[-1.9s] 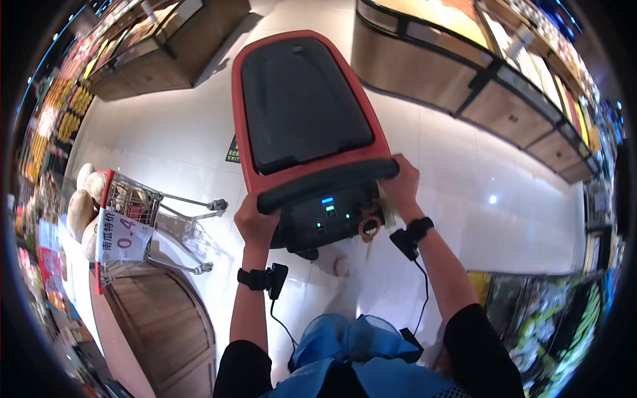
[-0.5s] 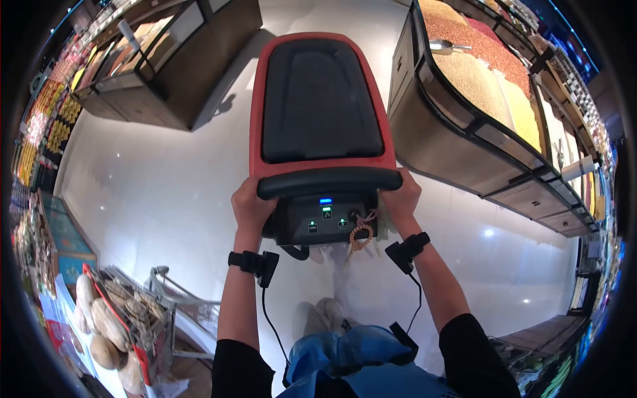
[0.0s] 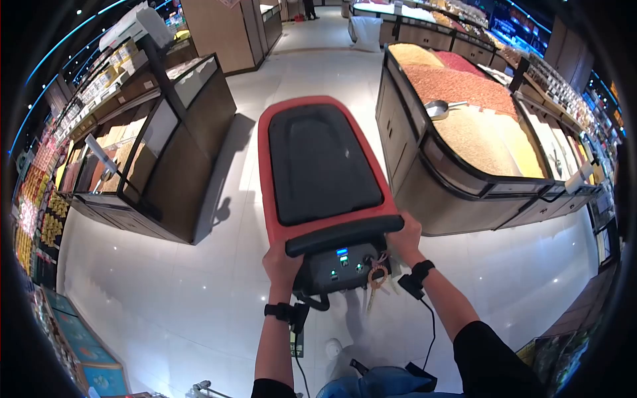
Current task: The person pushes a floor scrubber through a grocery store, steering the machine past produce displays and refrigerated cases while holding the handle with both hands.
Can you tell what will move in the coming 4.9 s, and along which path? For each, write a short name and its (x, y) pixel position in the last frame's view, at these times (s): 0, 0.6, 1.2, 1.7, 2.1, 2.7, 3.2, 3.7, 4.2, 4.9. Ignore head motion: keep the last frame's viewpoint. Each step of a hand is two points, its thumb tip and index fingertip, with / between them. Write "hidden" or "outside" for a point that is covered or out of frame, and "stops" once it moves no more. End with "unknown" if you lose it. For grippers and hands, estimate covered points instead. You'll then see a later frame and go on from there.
red and black floor scrubber: (326, 191) (300, 117) (287, 78) (287, 59) (294, 46) (297, 36) (299, 30) (301, 27) (305, 23) (311, 19)
left hand: (303, 248)/(292, 239) (272, 155)/(266, 145) (262, 103)/(259, 95) (267, 76)/(265, 70) (275, 60)/(274, 55) (279, 48)/(279, 44) (284, 39)/(283, 35) (290, 33)/(289, 30) (295, 28)/(294, 25) (300, 23)/(300, 21)
right hand: (391, 225)/(399, 214) (342, 144)/(347, 136) (317, 96)/(321, 90) (311, 74)/(316, 69) (313, 58)/(317, 54) (311, 44)/(314, 42) (311, 38)/(314, 35) (313, 33)/(316, 31) (314, 28)/(316, 27) (314, 25)/(316, 23)

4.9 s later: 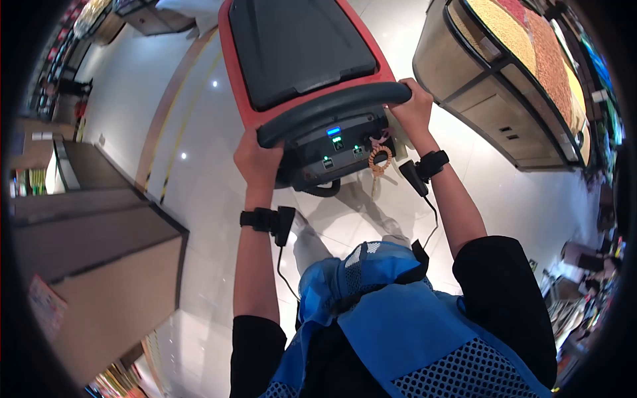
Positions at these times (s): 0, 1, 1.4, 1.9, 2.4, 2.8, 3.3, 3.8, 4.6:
red and black floor scrubber: (309, 70) (226, 7) outside outside outside outside outside outside outside
left hand: (281, 137)/(265, 125) (195, 52)/(188, 43) (195, 23)/(190, 15) outside outside outside outside outside outside
right hand: (392, 96)/(399, 86) (276, 33)/(284, 24) (266, 7)/outside outside outside outside outside outside outside

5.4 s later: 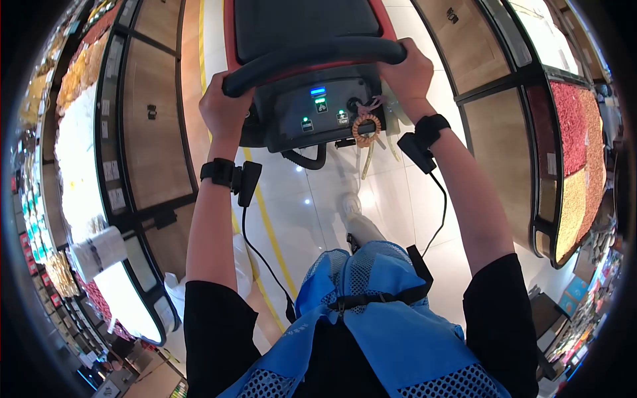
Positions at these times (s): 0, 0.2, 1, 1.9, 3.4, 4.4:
red and black floor scrubber: (307, 35) (302, 3) outside outside outside outside
left hand: (256, 83)/(237, 74) (249, 46)/(231, 39) outside outside outside outside
right hand: (381, 57)/(394, 44) (365, 21)/(377, 8) outside outside outside outside

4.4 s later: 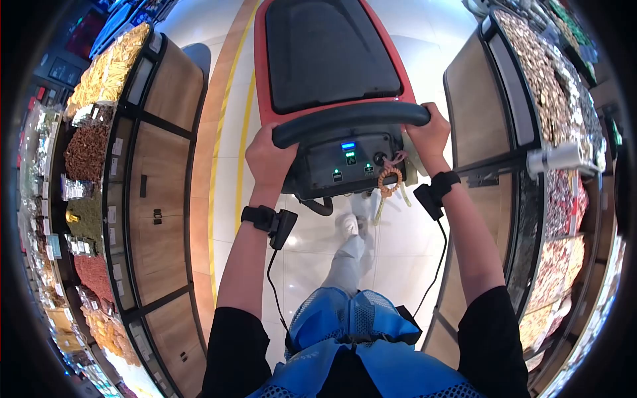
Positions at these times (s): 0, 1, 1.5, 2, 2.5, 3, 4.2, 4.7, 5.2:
red and black floor scrubber: (334, 82) outside outside outside outside outside outside outside outside
left hand: (296, 137)/(281, 124) (307, 7)/outside outside outside outside outside outside outside outside
right hand: (410, 117)/(422, 108) outside outside outside outside outside outside outside outside

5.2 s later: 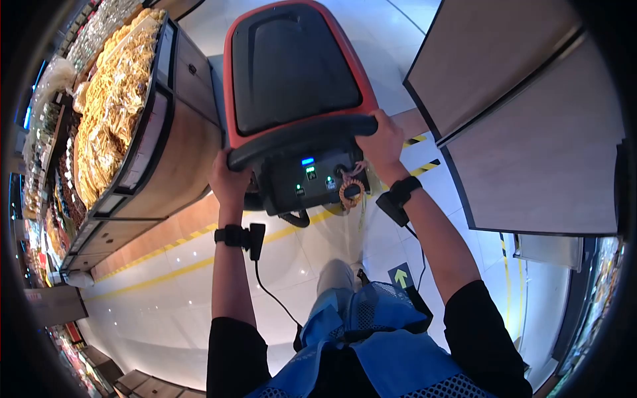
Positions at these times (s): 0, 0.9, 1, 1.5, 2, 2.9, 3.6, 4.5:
red and black floor scrubber: (295, 97) (267, 34) (265, 28) (267, 12) outside outside outside outside
left hand: (251, 160)/(236, 148) (244, 50)/(234, 45) (244, 44)/(234, 40) (246, 15)/(240, 14) outside outside outside outside
right hand: (362, 129)/(373, 115) (324, 29)/(332, 22) (319, 22)/(327, 17) outside outside outside outside outside

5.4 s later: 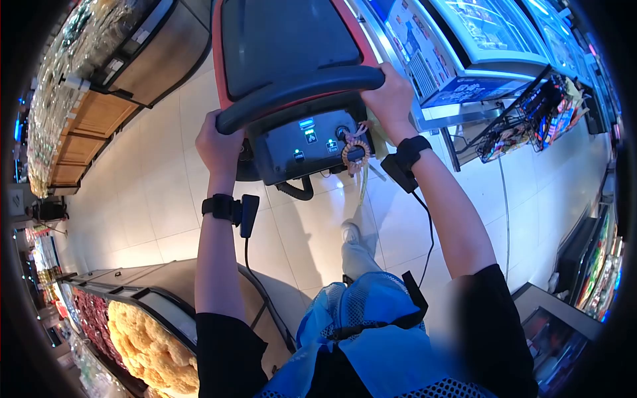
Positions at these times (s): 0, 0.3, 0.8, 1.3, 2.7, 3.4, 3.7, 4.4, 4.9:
red and black floor scrubber: (292, 63) (278, 16) outside outside outside outside outside outside outside
left hand: (243, 118)/(226, 109) (234, 60)/(221, 51) outside outside outside outside outside outside outside
right hand: (365, 79)/(376, 67) (340, 25)/(347, 15) outside outside outside outside outside stops

